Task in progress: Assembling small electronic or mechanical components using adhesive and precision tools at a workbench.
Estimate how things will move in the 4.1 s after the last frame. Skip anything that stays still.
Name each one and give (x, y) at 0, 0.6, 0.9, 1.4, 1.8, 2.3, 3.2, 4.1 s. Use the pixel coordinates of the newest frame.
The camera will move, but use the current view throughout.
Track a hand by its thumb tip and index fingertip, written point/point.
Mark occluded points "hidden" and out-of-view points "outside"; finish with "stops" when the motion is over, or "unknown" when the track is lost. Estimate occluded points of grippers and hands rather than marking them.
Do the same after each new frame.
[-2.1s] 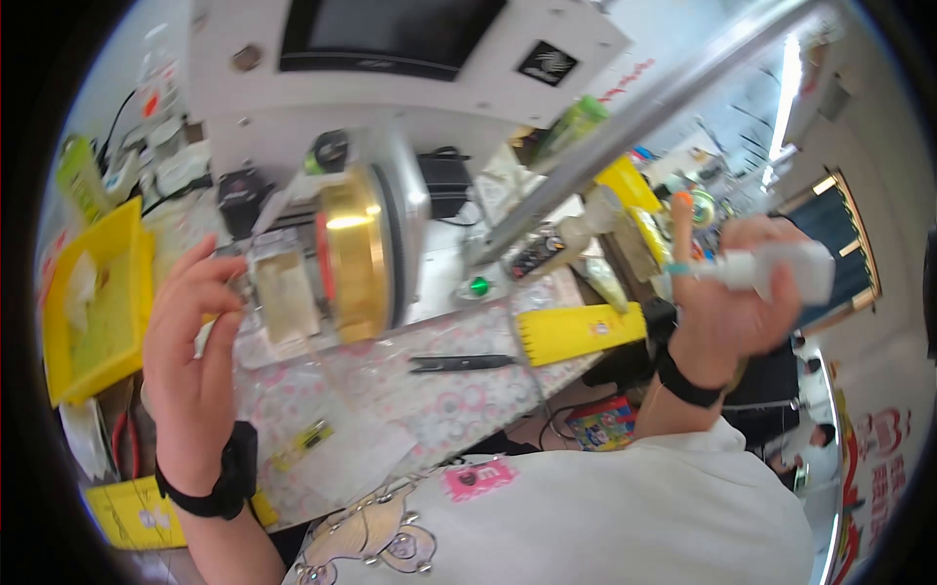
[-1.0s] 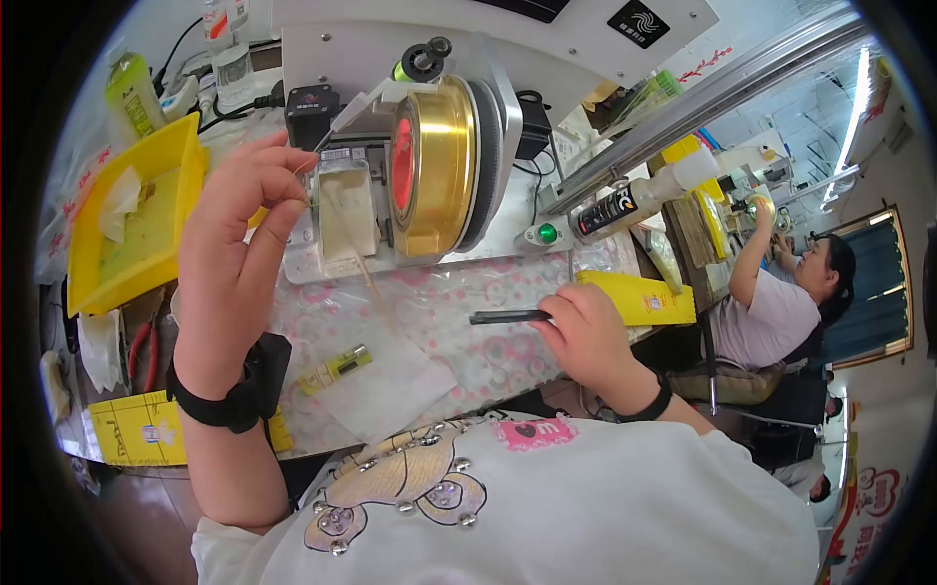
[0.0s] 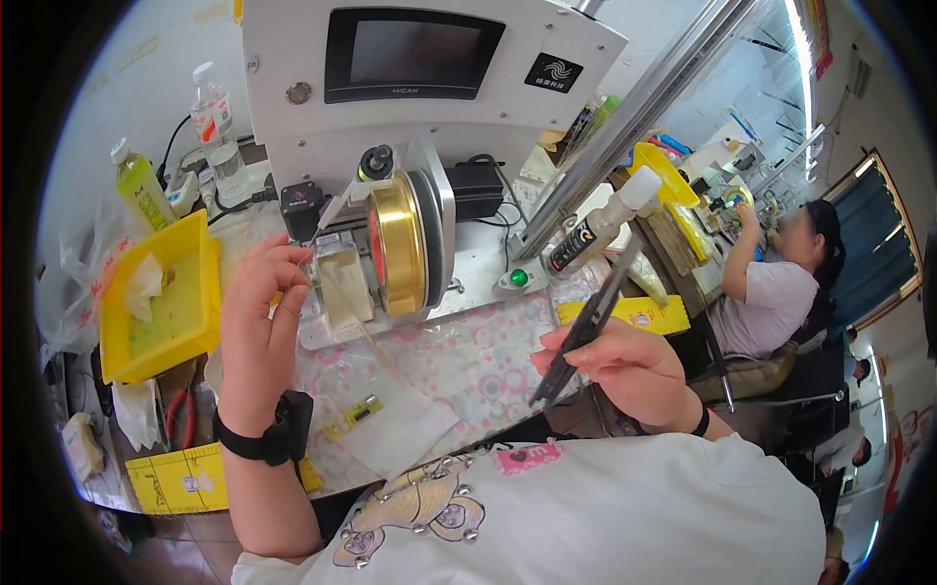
black thread snips: (589, 325) (567, 301) (565, 295) (578, 285) (574, 268) (706, 222) (372, 225) (337, 261)
right hand: (594, 371)/(565, 355) (583, 342)/(559, 291) (587, 335)/(567, 307) (592, 315)/(580, 304) (584, 304)/(585, 248) (762, 238)/(737, 201) (425, 247)/(398, 185) (384, 291)/(358, 247)

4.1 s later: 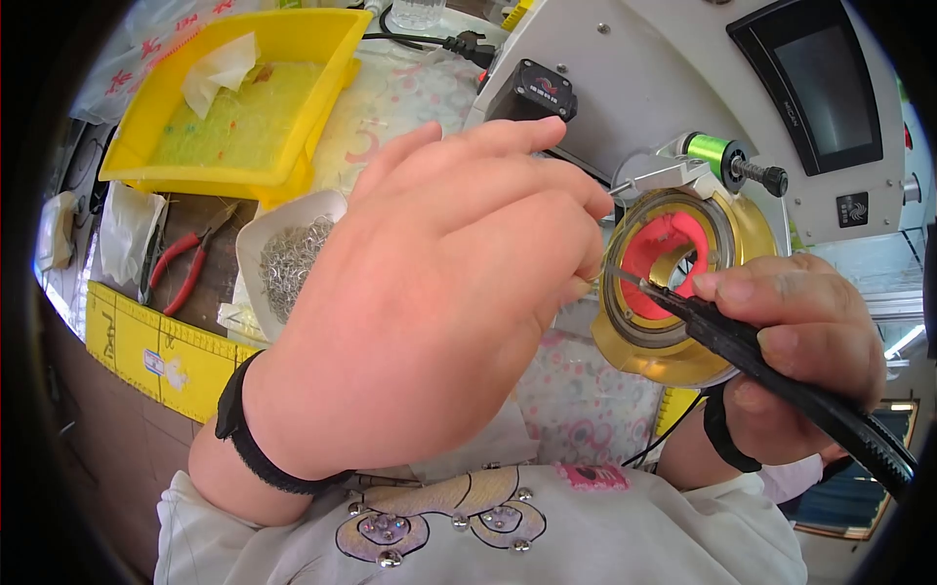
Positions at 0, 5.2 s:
black thread snips: (761, 358) (715, 357)
right hand: (729, 407)/(759, 331) (770, 437)/(827, 353)

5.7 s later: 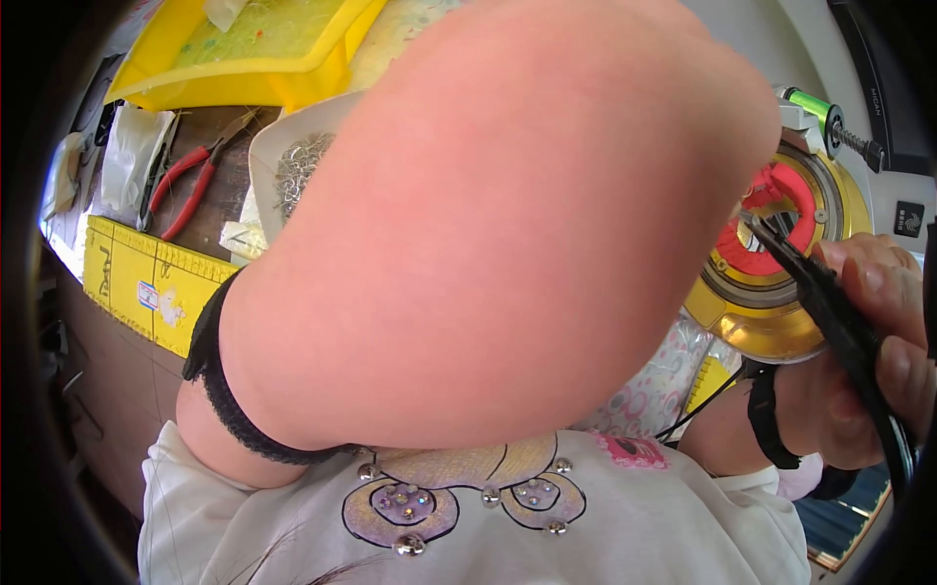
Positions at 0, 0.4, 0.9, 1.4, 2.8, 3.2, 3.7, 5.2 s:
black thread snips: (834, 319) (839, 520) (616, 382) (643, 407) stops
small fishhook with thin line: hidden hidden (720, 185) hidden (819, 532) (805, 495) (802, 507) outside

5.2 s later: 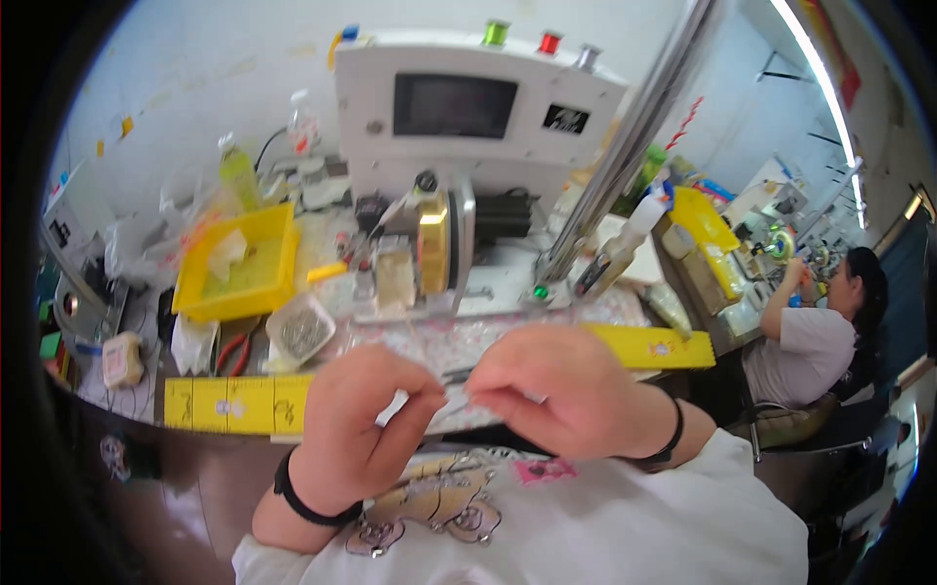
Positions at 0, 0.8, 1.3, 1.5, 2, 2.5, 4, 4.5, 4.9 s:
small fishhook with thin line: (447, 392) (346, 375) (358, 376) (360, 376) (364, 379) (358, 377) (401, 364) stops
left hand: (431, 398)/(430, 396) (348, 379)/(301, 304) (354, 374)/(313, 297) (354, 374)/(318, 300) (361, 380)/(330, 312) (352, 387)/(321, 312) (402, 369)/(375, 309) (407, 368)/(377, 311) unknown

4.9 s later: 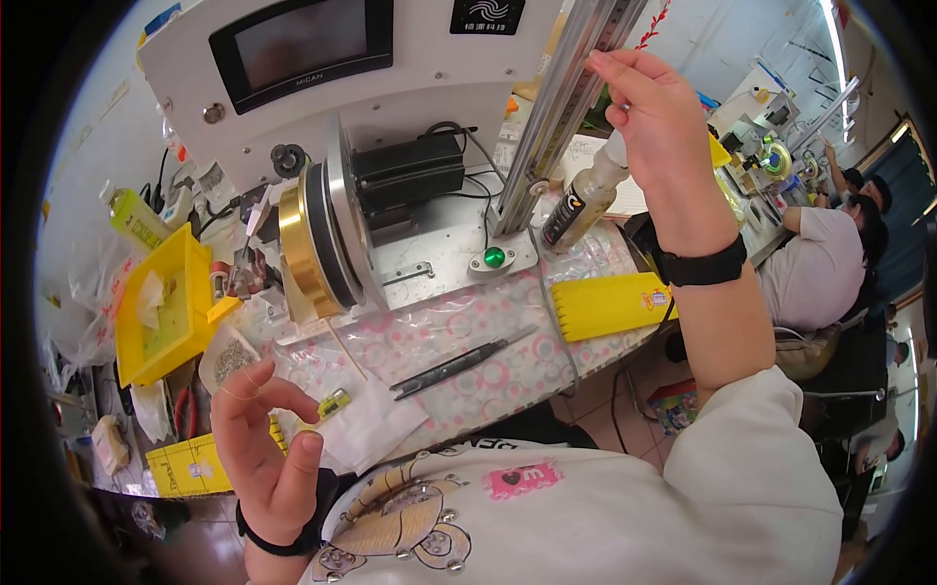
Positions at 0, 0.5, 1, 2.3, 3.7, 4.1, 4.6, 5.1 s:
small fishhook with thin line: (317, 419) (320, 412) hidden (240, 482) (181, 498) (182, 538) (178, 529) (203, 528)
right hand: (598, 59)/(594, 62) (598, 60)/(597, 66) (617, 154)/(612, 142) unknown

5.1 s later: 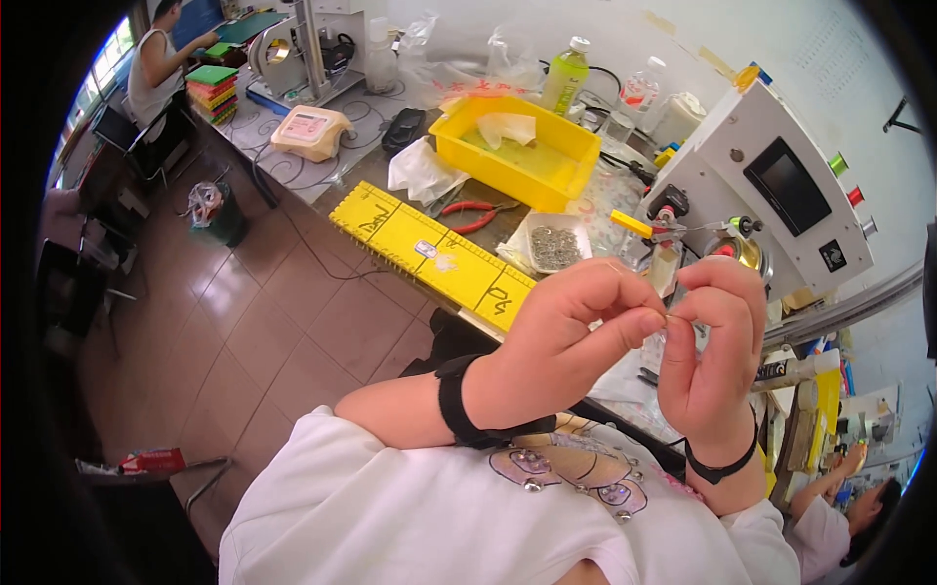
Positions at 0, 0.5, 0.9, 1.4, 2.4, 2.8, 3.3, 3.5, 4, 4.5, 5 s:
small fishhook with thin line: (666, 316) (682, 333) hidden hidden (426, 298) (431, 308) (442, 299) (458, 282) hidden hidden hidden
left hand: (646, 324)/(647, 321) (658, 354)/(669, 337) (248, 311)/(265, 316) (241, 241)/(243, 235) (424, 299)/(419, 303) (430, 315)/(424, 315) (440, 305)/(438, 305) (452, 289)/(450, 288) (540, 344)/(552, 354) (532, 384)/(530, 387) (493, 359)/(493, 357)
right hand: (669, 318)/(676, 310) (686, 329)/(689, 318) (656, 323)/(665, 268) (521, 336)/(514, 297) (519, 342)/(505, 308) unknown

